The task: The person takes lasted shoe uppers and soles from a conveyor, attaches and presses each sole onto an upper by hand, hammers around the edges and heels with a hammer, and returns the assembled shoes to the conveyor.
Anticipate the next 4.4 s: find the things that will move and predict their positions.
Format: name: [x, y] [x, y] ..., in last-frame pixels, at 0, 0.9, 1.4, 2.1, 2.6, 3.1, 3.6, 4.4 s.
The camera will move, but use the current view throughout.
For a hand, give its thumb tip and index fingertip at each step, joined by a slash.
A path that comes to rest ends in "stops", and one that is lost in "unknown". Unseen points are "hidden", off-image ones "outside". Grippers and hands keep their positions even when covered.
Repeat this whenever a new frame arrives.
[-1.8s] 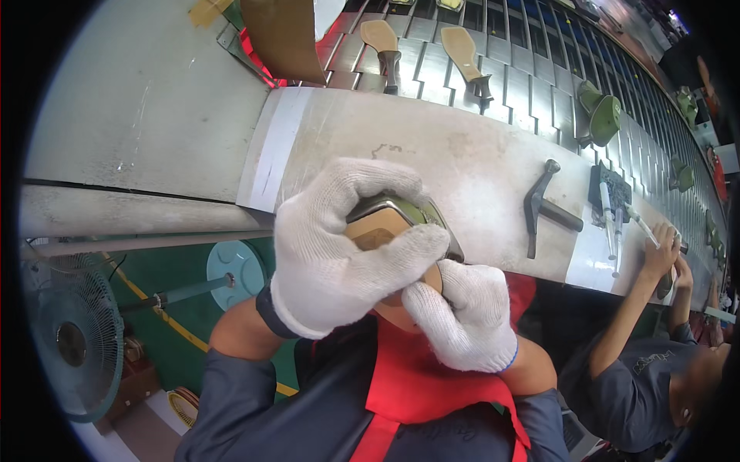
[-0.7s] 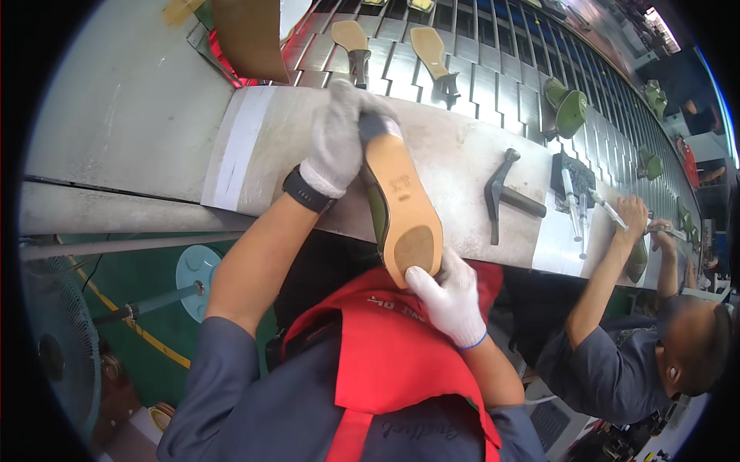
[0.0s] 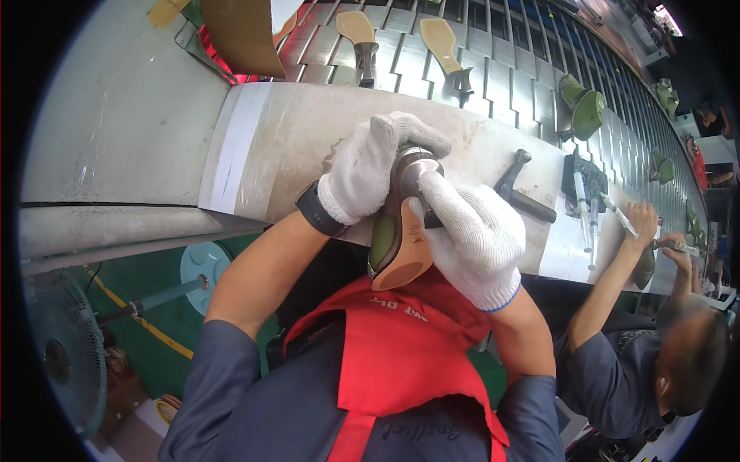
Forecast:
green lasted shoe with tan sole and silver heel: [402, 219] [387, 198] [409, 204] [421, 207] [420, 207] [419, 204] [389, 177] [399, 197]
left hand: [376, 117]/[437, 146] [398, 104]/[411, 118] [442, 97]/[456, 109] [460, 112]/[464, 116] [460, 119]/[464, 113] [460, 123]/[460, 115] [379, 202]/[364, 148] [385, 225]/[386, 179]
right hand: [429, 216]/[426, 167] [418, 149]/[424, 133] [426, 133]/[453, 137] [444, 151]/[459, 140] [430, 168]/[451, 143] [431, 172]/[443, 161] [399, 182]/[418, 133] [406, 213]/[409, 160]

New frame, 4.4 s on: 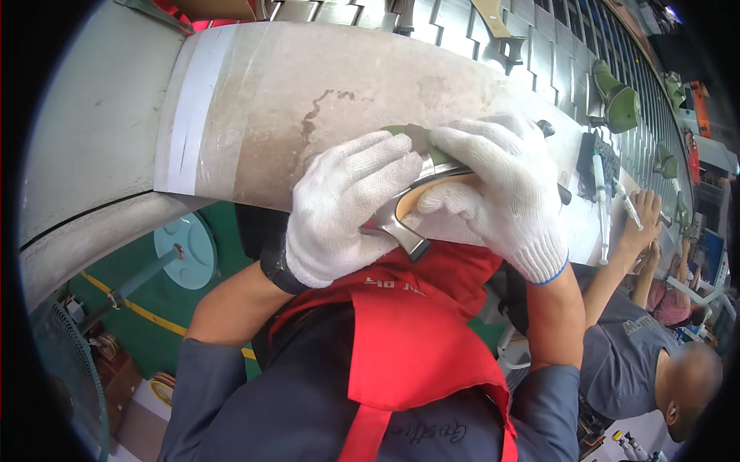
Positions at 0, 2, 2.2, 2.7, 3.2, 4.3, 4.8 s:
green lasted shoe with tan sole and silver heel: [425, 179] [469, 154] [466, 151] [469, 150] [462, 155] [443, 156] [443, 150]
dark cobbler's hammer: [555, 185] [565, 197] [552, 185] [574, 130] [553, 190] [463, 254] [498, 221]
left hand: [401, 207]/[413, 158] [448, 173]/[492, 102] [449, 173]/[487, 98] [448, 173]/[489, 103] [451, 166]/[487, 99] [419, 200]/[445, 107] [424, 184]/[445, 97]
right hand: [432, 199]/[444, 132] [524, 180]/[525, 150] [508, 181]/[506, 155] [543, 118]/[537, 96] [509, 188]/[512, 152] [429, 238]/[444, 209] [454, 227]/[452, 187]

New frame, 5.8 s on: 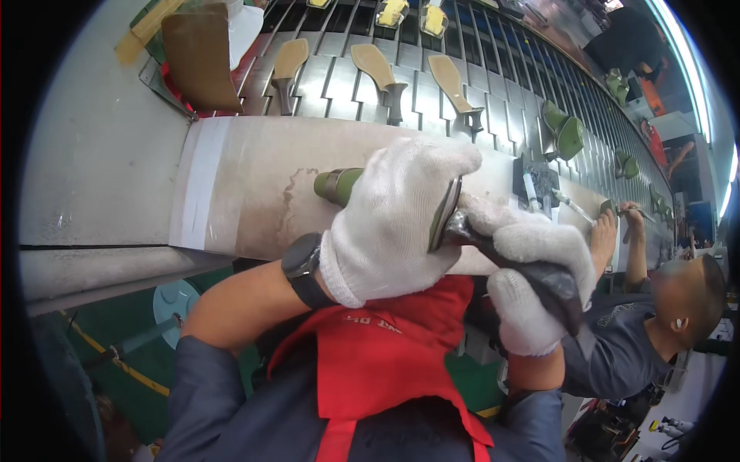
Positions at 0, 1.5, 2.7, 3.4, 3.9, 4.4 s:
green lasted shoe with tan sole and silver heel: [399, 202] [350, 231] [362, 240] [362, 243] [352, 230] [348, 225]
dark cobbler's hammer: [526, 271] [444, 303] [437, 229] [434, 221] [428, 193] [442, 281]
left hand: [450, 218]/[474, 161] [370, 273]/[375, 263] [382, 283]/[383, 281] [381, 278]/[382, 284] [376, 271]/[376, 265] [381, 274]/[374, 244]
right hand: [482, 279]/[506, 235] [406, 304]/[401, 281] [408, 227]/[403, 217] [407, 218]/[398, 203] [390, 192]/[389, 196] [431, 275]/[422, 257]

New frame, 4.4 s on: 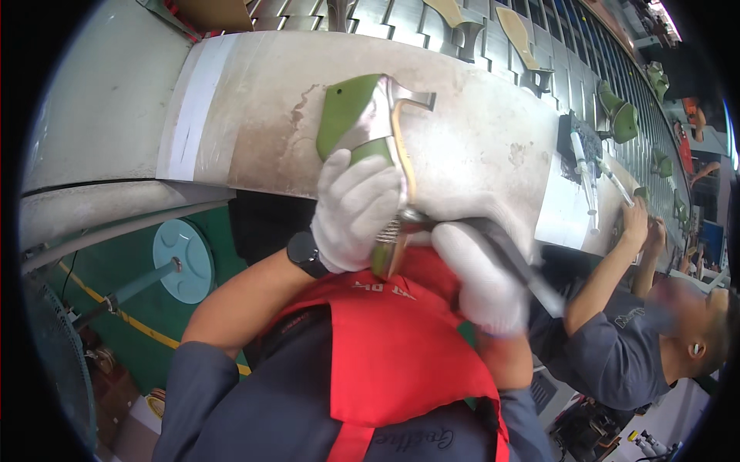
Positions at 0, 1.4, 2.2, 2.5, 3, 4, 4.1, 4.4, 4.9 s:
green lasted shoe with tan sole and silver heel: [370, 156] [321, 118] [602, 82] [594, 76] stops
dark cobbler's hammer: [486, 237] [509, 163] stops
tan sole with silver heel: [521, 46] [521, 46] [521, 46] [530, 51] [573, 5] [501, 159] [480, 170] [453, 76] [458, 95]
green lasted upper with glitter strap: hidden outside outside outside outside [417, 154] [403, 170] [285, 86] [270, 157]
left hand: [405, 220]/[403, 180] [191, 150]/[250, 101] [415, 181]/[426, 149] [406, 186]/[420, 153] [370, 175]/[365, 146] [435, 140]/[448, 90] [426, 145]/[435, 93] [292, 98]/[297, 57] [264, 136]/[270, 102]
right hand: [478, 227]/[465, 202] [491, 199]/[455, 173] [611, 76]/[617, 90] [556, 60]/[558, 45] [564, 2]/[574, 12] [523, 131]/[499, 126] [499, 153]/[470, 153] [475, 70]/[468, 73] [459, 100]/[436, 120]

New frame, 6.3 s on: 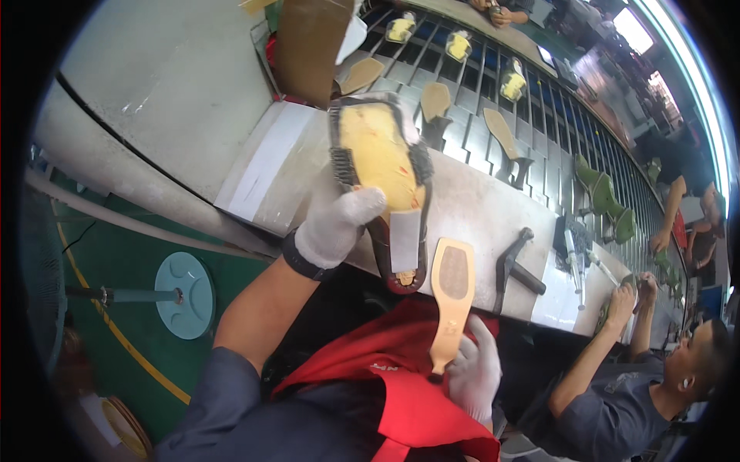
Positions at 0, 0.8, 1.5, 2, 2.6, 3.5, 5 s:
tan sole with silver heel: [451, 300] [438, 289] [423, 296] [441, 273] [474, 232] [335, 308] [405, 271]
green lasted upper with glitter strap: [385, 185] [423, 223] [420, 244] [426, 267] [453, 244] [369, 276] [382, 262]
left hand: [383, 192]/[401, 136] [442, 251]/[461, 180] [428, 264]/[456, 205] [406, 149]/[473, 173] [444, 170]/[472, 131] [329, 244]/[312, 222] [386, 164]/[419, 193]
right hand: [467, 334]/[465, 316] [446, 292]/[414, 278] [431, 301]/[402, 292] [454, 273]/[423, 260] [490, 220]/[459, 214] [341, 334]/[353, 323] [418, 253]/[434, 204]

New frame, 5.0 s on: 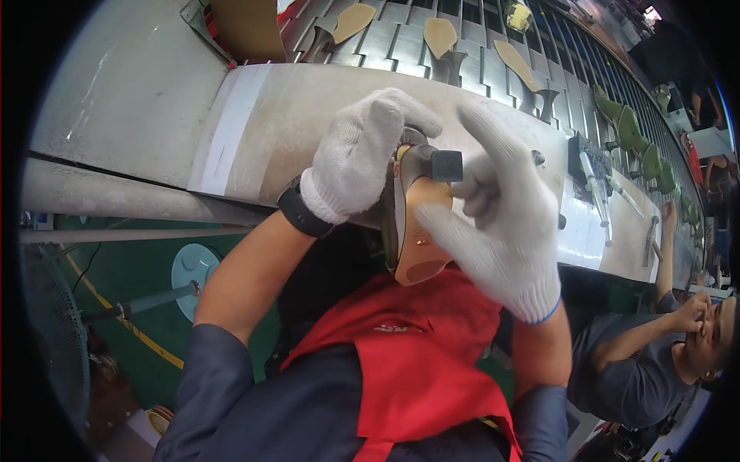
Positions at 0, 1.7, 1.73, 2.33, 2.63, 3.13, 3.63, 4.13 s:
tan sole with silver heel: [424, 219] [433, 205] [432, 204] [438, 200] [442, 198] [413, 199] [407, 209] [409, 209]
green lasted upper with glitter strap: [395, 208] [407, 199] [407, 199] [411, 196] [412, 193] [399, 170] stops
left hand: [383, 94]/[428, 125] [448, 79]/[458, 98] [449, 79]/[459, 98] [451, 78]/[461, 92] [448, 89]/[447, 98] [384, 232]/[379, 168] [389, 233]/[390, 178] [398, 232]/[396, 184]
right hand: [437, 196]/[449, 135] [428, 162]/[437, 178] [427, 161]/[438, 177] [421, 158]/[439, 141] [420, 127]/[436, 119] [420, 198]/[418, 133] [416, 207]/[412, 142] [415, 210]/[411, 145]

